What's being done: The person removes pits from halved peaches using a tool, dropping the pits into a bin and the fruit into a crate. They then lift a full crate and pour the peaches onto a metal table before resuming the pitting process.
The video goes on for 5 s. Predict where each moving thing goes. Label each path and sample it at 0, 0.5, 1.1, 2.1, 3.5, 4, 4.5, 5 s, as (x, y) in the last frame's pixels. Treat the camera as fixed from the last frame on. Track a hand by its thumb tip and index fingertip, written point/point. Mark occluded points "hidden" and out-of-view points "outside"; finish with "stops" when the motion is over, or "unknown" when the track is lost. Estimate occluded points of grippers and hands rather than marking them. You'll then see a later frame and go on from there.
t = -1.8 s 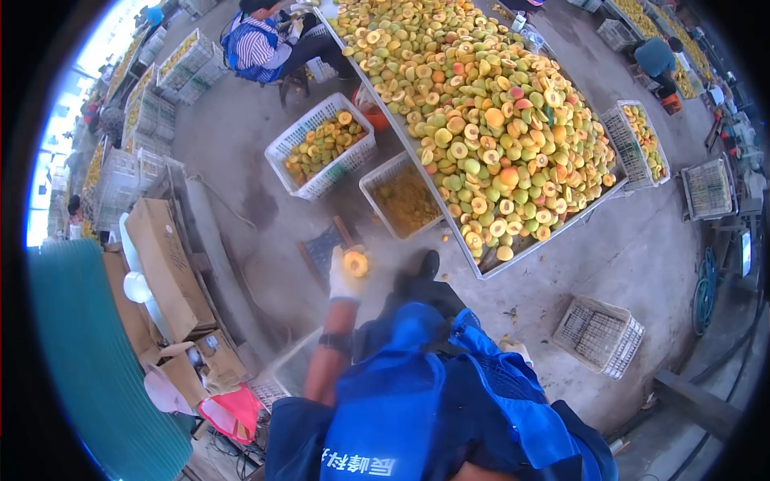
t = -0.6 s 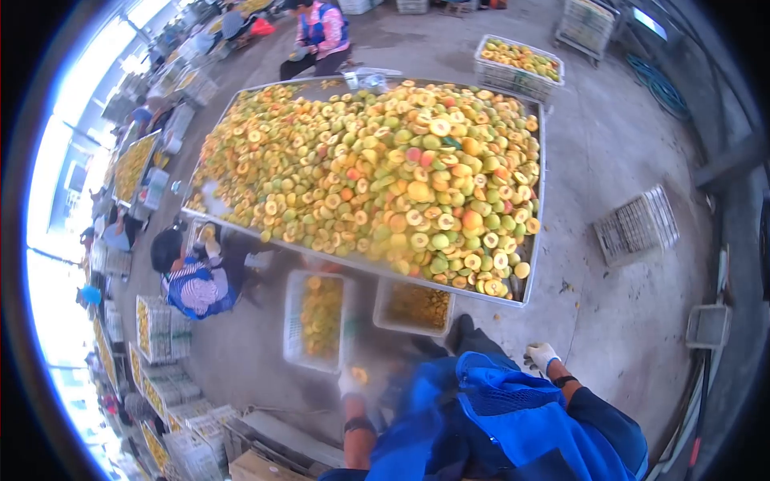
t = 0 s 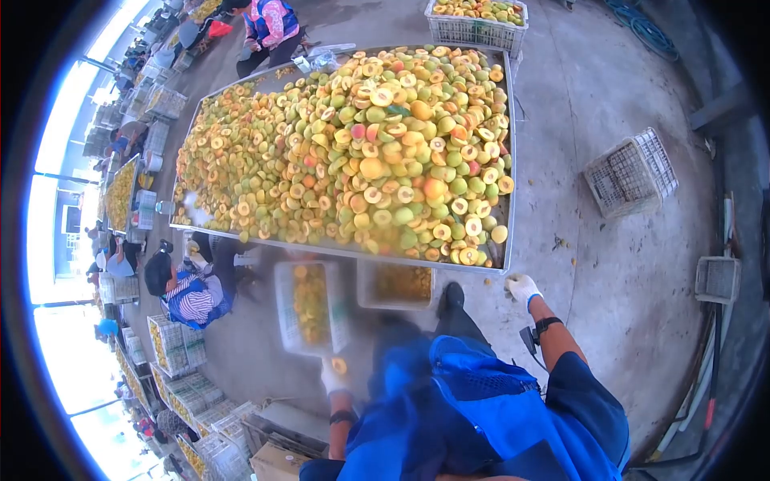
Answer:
yellow peach half: (339, 366) (330, 325) (315, 234) hidden (308, 218) (313, 220) (314, 223) (303, 230)
left hand: (331, 357)/(332, 357) (315, 313)/(328, 313) (322, 237)/(319, 227) (347, 158)/(342, 150) (310, 212)/(307, 215) (315, 214)/(311, 217) (317, 217)/(311, 216) (306, 223)/(303, 224)
right hand: (506, 283)/(504, 283) (471, 268)/(472, 269) (379, 136)/(387, 123) (365, 118)/(380, 119) (344, 199)/(341, 185) (386, 192)/(384, 186) (395, 153)/(401, 138) (418, 176)/(420, 164)

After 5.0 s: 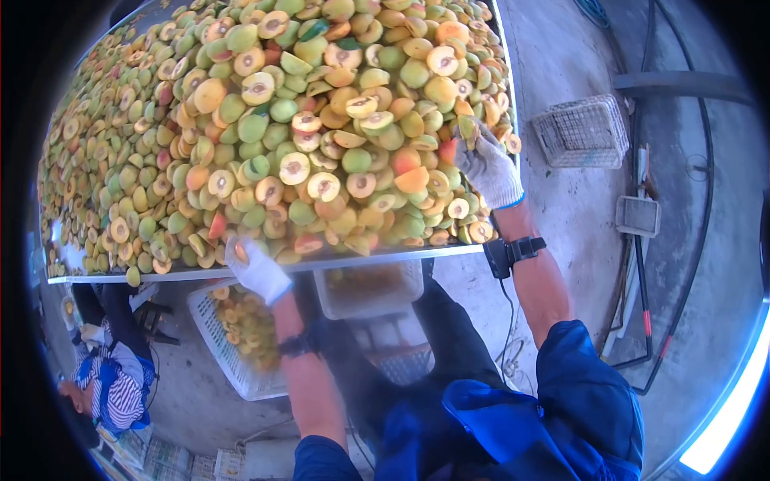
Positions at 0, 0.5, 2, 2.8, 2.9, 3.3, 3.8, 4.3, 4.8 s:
yellow peach half: (241, 251) (309, 278) (337, 298) (366, 291) (373, 280) (384, 273) (412, 291) (371, 330) (350, 341)
left hand: (245, 237)/(235, 238) (318, 269)/(309, 262) (334, 288)/(331, 287) (347, 289)/(349, 286) (355, 274)/(354, 272) (370, 259)/(378, 262) (410, 285)/(413, 280) (341, 334)/(371, 320) (332, 342)/(346, 331)
right hand: (480, 141)/(470, 119) (497, 189)/(481, 183) (504, 224)/(505, 226) (496, 224)/(499, 211) (502, 224)/(505, 213) (504, 224)/(506, 215) (503, 227)/(507, 221) (429, 332)/(425, 323) (372, 279)/(371, 273)

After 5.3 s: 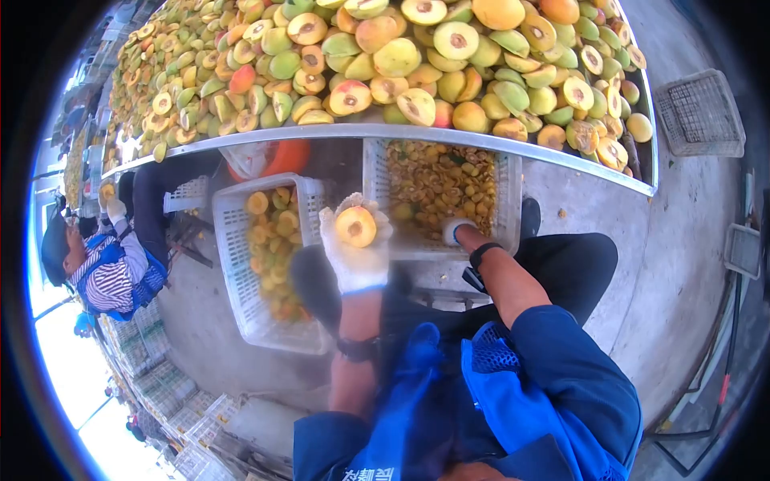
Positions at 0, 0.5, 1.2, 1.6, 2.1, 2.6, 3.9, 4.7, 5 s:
yellow peach half: (355, 226) (362, 230) (414, 260) (414, 264) (421, 276) (437, 255) hidden (430, 205) (408, 260)
metal pitting tool: hidden (427, 201) (437, 276) (435, 277) (434, 285) (455, 283) (506, 192) (486, 206) (454, 276)
left hand: (322, 212)/(357, 200) (326, 218)/(355, 201) (379, 242)/(407, 228) (376, 246)/(410, 239) (375, 250)/(428, 255) (397, 216)/(453, 242) (421, 196)/(412, 200) (414, 198)/(432, 185) (399, 249)/(418, 226)
right hand: (453, 239)/(453, 236) (430, 215)/(430, 207) (438, 294)/(446, 270) (433, 297)/(436, 258) (433, 299)/(421, 276) (470, 289)/(463, 312) (508, 202)/(494, 221) (479, 219)/(470, 231) (457, 294)/(456, 286)

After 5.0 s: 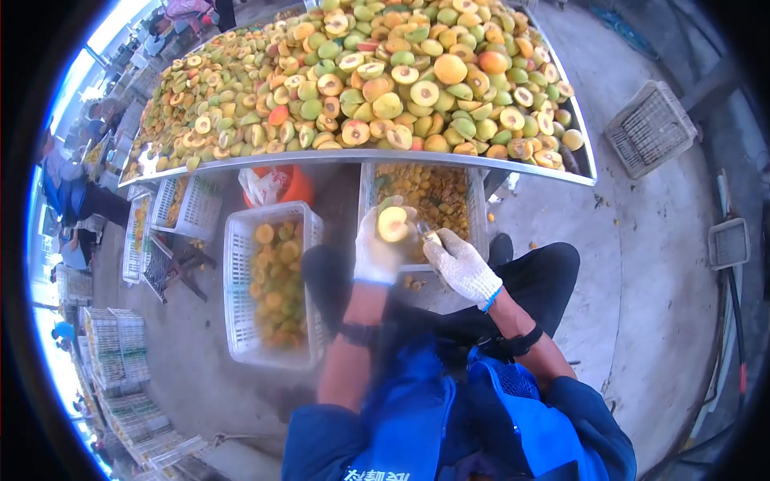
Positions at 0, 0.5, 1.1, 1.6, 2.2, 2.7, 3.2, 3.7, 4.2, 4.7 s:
yellow peach half: (392, 224) (412, 236) (416, 233) (419, 230) (425, 223) (432, 220) (438, 211) (453, 213) (418, 204) hidden
metal pitting tool: (427, 234) (431, 223) (451, 229) (462, 216) (438, 231) (442, 232) (446, 227) (451, 227) (443, 217) (438, 223)
left hand: (386, 212)/(399, 200) (397, 215)/(412, 211) (431, 221)/(437, 230) (398, 211)/(422, 217) (398, 203)/(427, 206) (411, 195)/(434, 205) (420, 186)/(445, 199) (453, 178)/(462, 211) (401, 180)/(422, 189) (236, 257)/(244, 261)
right hand: (430, 245)/(430, 248) (426, 239)/(426, 229) (442, 246)/(444, 244) (455, 231)/(462, 231) (435, 237)/(443, 222) (441, 237)/(442, 237) (444, 234)/(440, 232) (449, 230)/(454, 256) (453, 221)/(446, 247) (440, 236)/(446, 240)

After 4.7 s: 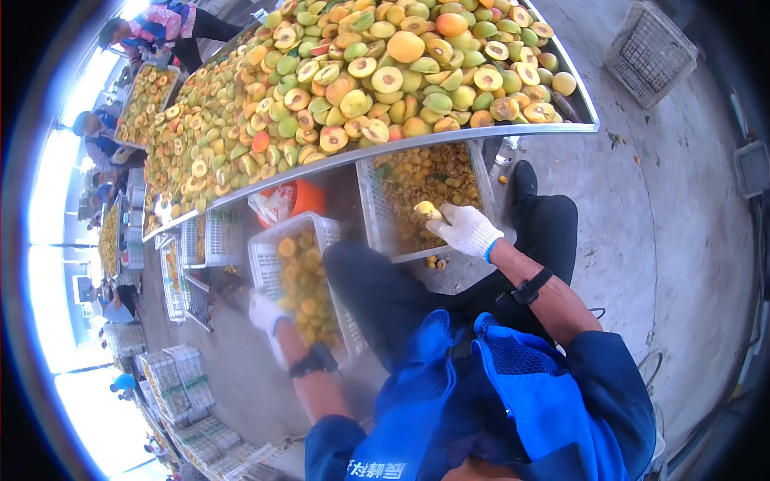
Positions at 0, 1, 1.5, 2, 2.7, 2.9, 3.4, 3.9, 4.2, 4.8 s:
metal pitting tool: (430, 212) (483, 184) (490, 183) (490, 182) (511, 170) (506, 163) (475, 178) (477, 189) (459, 200) (470, 198)
bruised brownish peach half: (504, 109) (504, 109) (511, 109) (487, 118) (486, 117) (466, 121) (454, 168) (431, 182) (439, 188) (432, 198)
left hand: (255, 285)/(265, 285) (512, 120)/(497, 86) (519, 118)/(506, 97) (484, 103)/(475, 98) (486, 117)/(476, 105) (464, 117)/(459, 111) (450, 169)/(456, 161) (422, 180)/(424, 176) (425, 185)/(432, 183) (417, 195)/(425, 201)
right hand: (432, 226)/(443, 225) (476, 189)/(470, 197) (483, 189)/(479, 197) (484, 187)/(477, 192) (498, 174)/(497, 181) (501, 168)/(498, 166) (482, 186)/(488, 186) (479, 196)/(488, 199) (461, 206)/(468, 205) (478, 202)/(481, 200)

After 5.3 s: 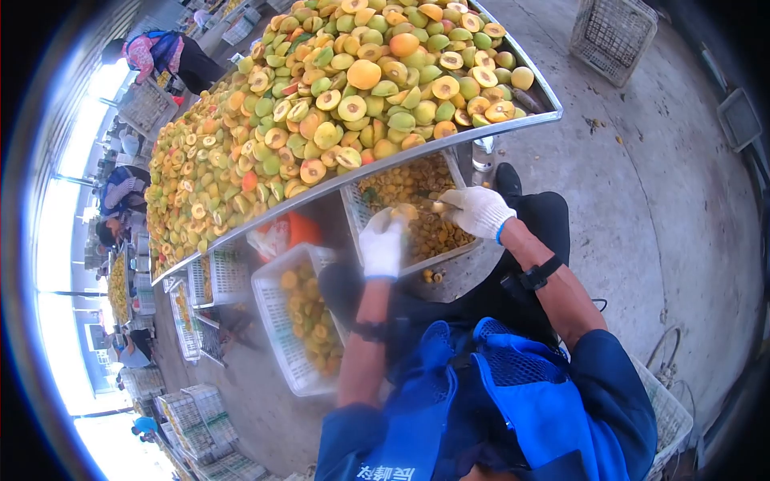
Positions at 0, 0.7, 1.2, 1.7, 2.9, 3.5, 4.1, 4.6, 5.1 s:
metal pitting tool: (439, 207) (437, 205) (429, 207) (425, 223) (432, 228) (436, 230) (444, 208) (437, 208) (434, 188)
bruised brownish peach half: (404, 214) (401, 218) (406, 222) (409, 227) (417, 230) (419, 241) (414, 237) (416, 218) (408, 218)
left hand: (398, 216)/(390, 211) (399, 225)/(386, 214) (398, 229)/(389, 216) (396, 226)/(399, 221) (408, 226)/(403, 222) (410, 235)/(410, 229) (407, 235)/(407, 223) (406, 228)/(406, 211) (400, 222)/(396, 211)
right hand: (446, 210)/(449, 206) (440, 208)/(448, 208) (432, 208)/(442, 207) (430, 228)/(436, 222) (440, 231)/(447, 228) (434, 234)/(441, 229) (443, 218)/(443, 209) (441, 214)/(446, 208) (435, 210)/(437, 202)

